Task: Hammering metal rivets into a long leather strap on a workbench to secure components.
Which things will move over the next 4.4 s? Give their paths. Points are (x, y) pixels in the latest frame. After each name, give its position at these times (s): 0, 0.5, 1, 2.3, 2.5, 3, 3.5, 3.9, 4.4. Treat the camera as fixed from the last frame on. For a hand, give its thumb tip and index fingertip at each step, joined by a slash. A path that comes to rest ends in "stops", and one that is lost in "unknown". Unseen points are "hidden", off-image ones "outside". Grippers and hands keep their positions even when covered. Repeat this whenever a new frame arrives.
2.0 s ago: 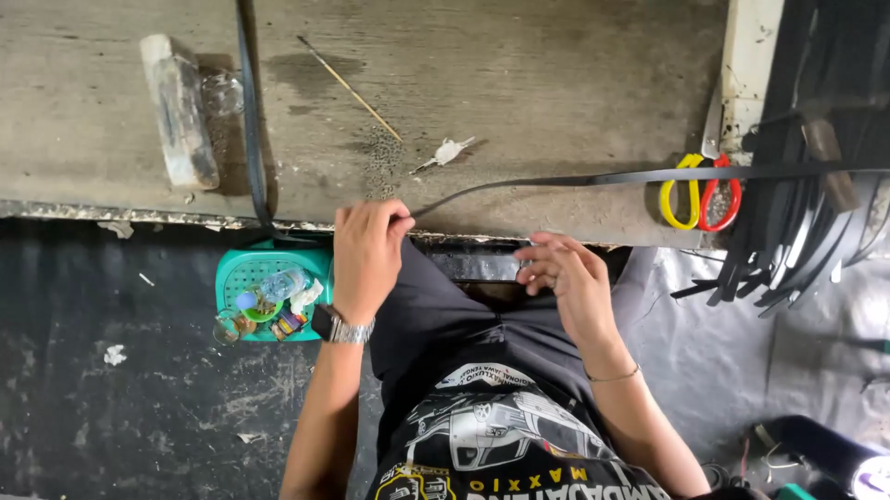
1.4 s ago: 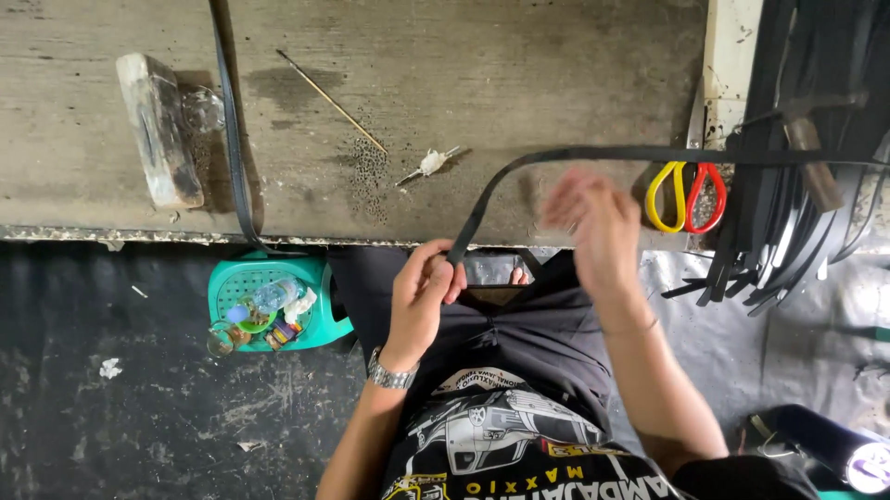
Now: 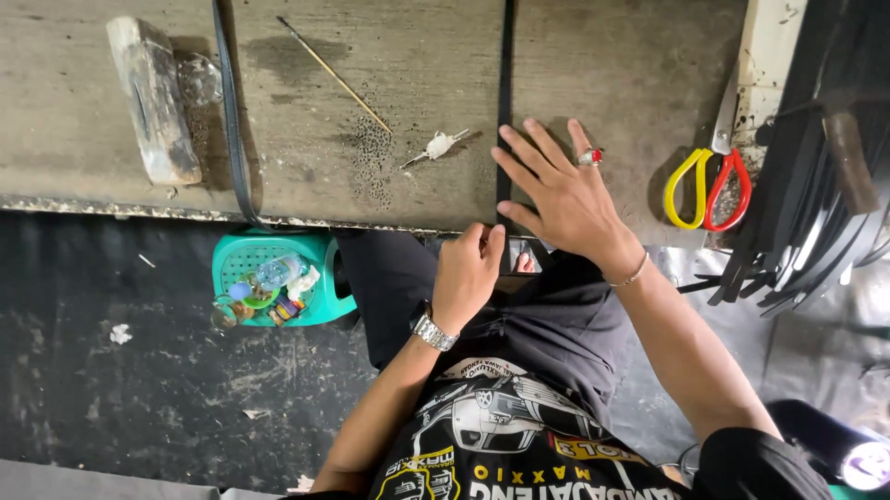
thin metal punch with white wrapped grip: (439, 144) (439, 144) (439, 144) (487, 140) (489, 142) (500, 158) (505, 161) (506, 166) (505, 168)
wooden-handled hammer: (845, 147) (845, 147) (845, 147) (845, 147) (845, 147) (845, 147) (845, 147) (848, 139) (697, 175)
left hand: (498, 228)/(490, 251) (494, 228)/(484, 258) (480, 213)/(468, 222) (489, 147)/(491, 131) (491, 148)/(494, 135) (504, 166)/(507, 153) (503, 166)/(515, 160) (500, 170)/(519, 157) (493, 170)/(516, 152)
right hand: (496, 203)/(495, 152) (499, 203)/(487, 161) (483, 221)/(498, 131) (483, 226)/(500, 126) (481, 228)/(496, 125) (486, 230)/(502, 129) (756, 162)/(794, 138) (842, 170)/(871, 158) (687, 215)/(697, 226)

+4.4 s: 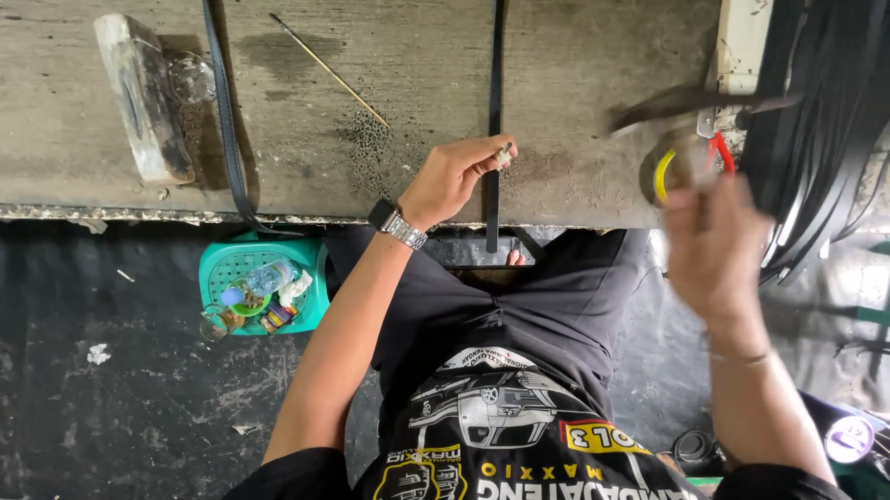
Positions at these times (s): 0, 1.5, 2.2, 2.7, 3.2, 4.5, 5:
thin metal punch with white wrapped grip: (503, 156) (476, 126) (480, 120) (486, 124) (500, 139) (502, 145) (485, 131)
wooden-handled hammer: (691, 150) (623, 90) (623, 90) (623, 90) (623, 90) (615, 96) (608, 103)
left hand: (491, 159)/(513, 140) (478, 129)/(485, 110) (481, 124)/(487, 104) (491, 128)/(497, 108) (503, 147)/(508, 126) (503, 153)/(510, 130) (486, 137)/(496, 119)
right hand: (681, 191)/(691, 203) (484, 187)/(497, 146) (482, 194)/(498, 134) (485, 194)/(499, 134) (556, 141)/(562, 113) (611, 116)/(637, 107) (481, 169)/(489, 120)

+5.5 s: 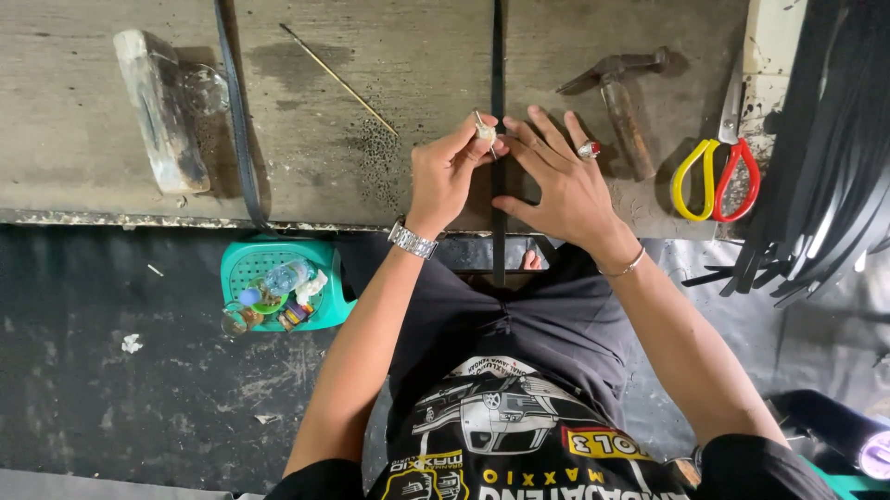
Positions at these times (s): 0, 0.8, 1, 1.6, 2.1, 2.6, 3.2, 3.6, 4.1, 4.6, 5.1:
thin metal punch with white wrapped grip: (485, 133) (494, 139) (495, 141) (504, 153) (508, 160) (509, 159) (499, 150) (481, 133) (483, 137) (487, 140) (500, 154)
wooden-handled hammer: (623, 111) (623, 111) (623, 111) (620, 108) (561, 162) (589, 139) (650, 100) stops
left hand: (484, 137)/(494, 118) (499, 145)/(506, 128) (500, 144)/(507, 127) (500, 159)/(512, 138) (505, 164)/(513, 144) (507, 166)/(514, 146) (502, 153)/(512, 138) (475, 135)/(485, 118) (481, 142)/(488, 121) (487, 143)/(494, 124) (497, 158)/(508, 141)
right hand: (486, 202)/(502, 137) (489, 201)/(503, 141) (489, 200)/(504, 142) (598, 123)/(637, 104) (558, 192)/(576, 170) (583, 168)/(600, 160) (494, 190)/(504, 140) (485, 207)/(501, 150) (484, 209)/(501, 143) (488, 209)/(503, 146) (499, 200)/(513, 138)

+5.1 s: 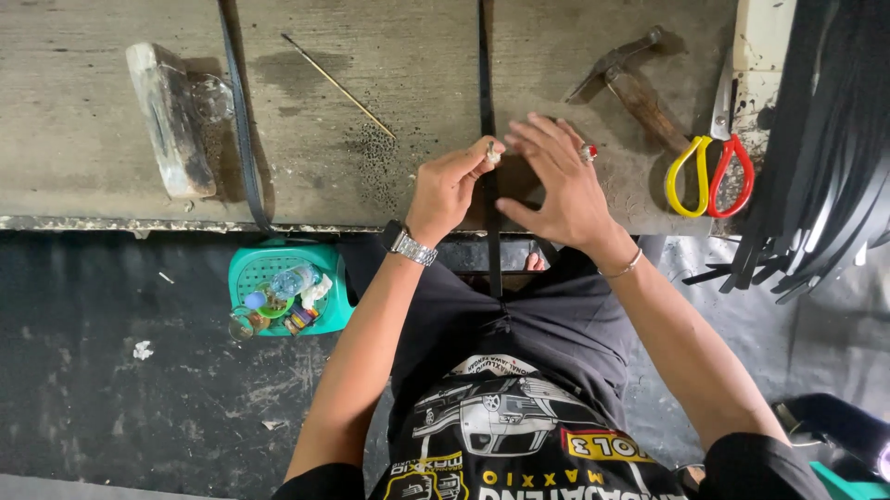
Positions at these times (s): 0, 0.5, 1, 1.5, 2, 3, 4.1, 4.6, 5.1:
thin metal punch with white wrapped grip: (492, 156) (495, 160) (495, 160) (494, 160) (460, 131) (474, 142) (493, 157) stops
wooden-handled hammer: (640, 97) (623, 104) (620, 174) (623, 96) (624, 96) (624, 96) (613, 98) (596, 166) (620, 96)
left hand: (490, 159)/(499, 142) (484, 164)/(496, 146) (497, 166)/(503, 146) (496, 164)/(502, 145) (454, 134)/(467, 117) (474, 145)/(482, 129) (491, 162)/(495, 141) (493, 162)/(499, 141) (487, 162)/(492, 145)
right hand: (492, 200)/(504, 139) (618, 124)/(643, 138) (611, 210)/(622, 191) (622, 116)/(644, 99) (479, 192)/(486, 144) (477, 206)/(487, 146) (606, 118)/(634, 131) (600, 194)/(612, 189) (621, 121)/(645, 97)

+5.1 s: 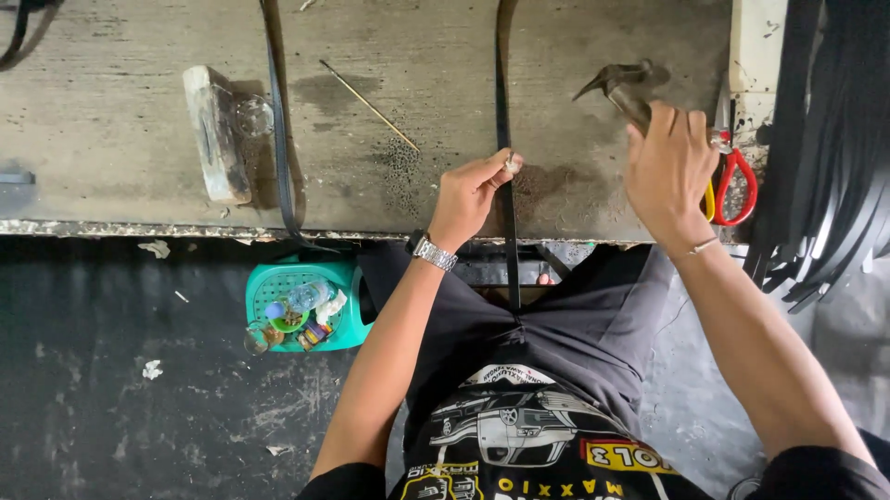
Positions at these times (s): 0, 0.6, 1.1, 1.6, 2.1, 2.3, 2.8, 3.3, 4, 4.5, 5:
thin metal punch with white wrapped grip: (512, 165) (479, 147) (492, 154) (497, 156) (506, 166) (508, 168) (509, 171) (511, 169) (468, 145) (484, 150) (433, 143)
wooden-handled hammer: (631, 107) (631, 99) (631, 99) (631, 99) (631, 99) (633, 104) (555, 174) (586, 147) (631, 96) stops
left hand: (506, 171)/(512, 154) (474, 149)/(483, 132) (492, 158)/(499, 141) (500, 159)/(506, 142) (509, 172)/(513, 156) (506, 170)/(518, 162) (506, 176)/(513, 158) (508, 175)/(514, 155) (462, 148)/(474, 131) (482, 153)/(490, 136) (429, 147)/(429, 126)
right hand: (631, 134)/(653, 112) (498, 204)/(504, 147) (498, 212)/(508, 153) (497, 211)/(507, 153) (579, 149)/(586, 117) (630, 127)/(663, 117) (558, 205)/(588, 200) (585, 178)/(612, 189) (496, 196)/(496, 145) (493, 206)/(498, 148) (496, 206)/(495, 139)

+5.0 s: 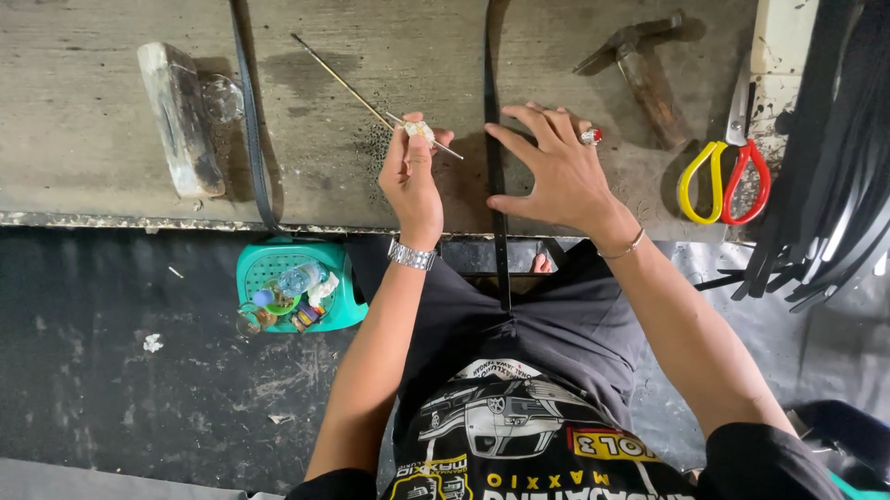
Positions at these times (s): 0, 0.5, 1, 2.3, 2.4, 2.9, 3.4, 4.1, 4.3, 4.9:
thin metal punch with white wrapped grip: (420, 133) (445, 136) (475, 139) (484, 142) (486, 143) (501, 151) (501, 157) (503, 159) (500, 158) (449, 136)
wooden-handled hammer: (645, 82) (645, 82) (645, 82) (645, 82) (645, 82) (636, 73) (604, 118) (578, 145) (636, 93) (640, 85)
left hand: (415, 139)/(416, 114) (443, 140)/(449, 116) (471, 143)/(480, 123) (486, 149)/(490, 128) (488, 150)/(492, 128) (493, 161)/(500, 134) (500, 163)/(504, 139) (501, 163)/(509, 145) (503, 163)/(510, 143) (442, 140)/(457, 122)
right hand: (489, 202)/(489, 128) (488, 205)/(492, 125) (489, 203)/(496, 127) (489, 209)/(495, 129) (487, 208)/(495, 128) (611, 107)/(650, 72) (605, 153)/(635, 155) (586, 188)/(620, 205) (631, 119)/(662, 113) (487, 190)/(484, 133)

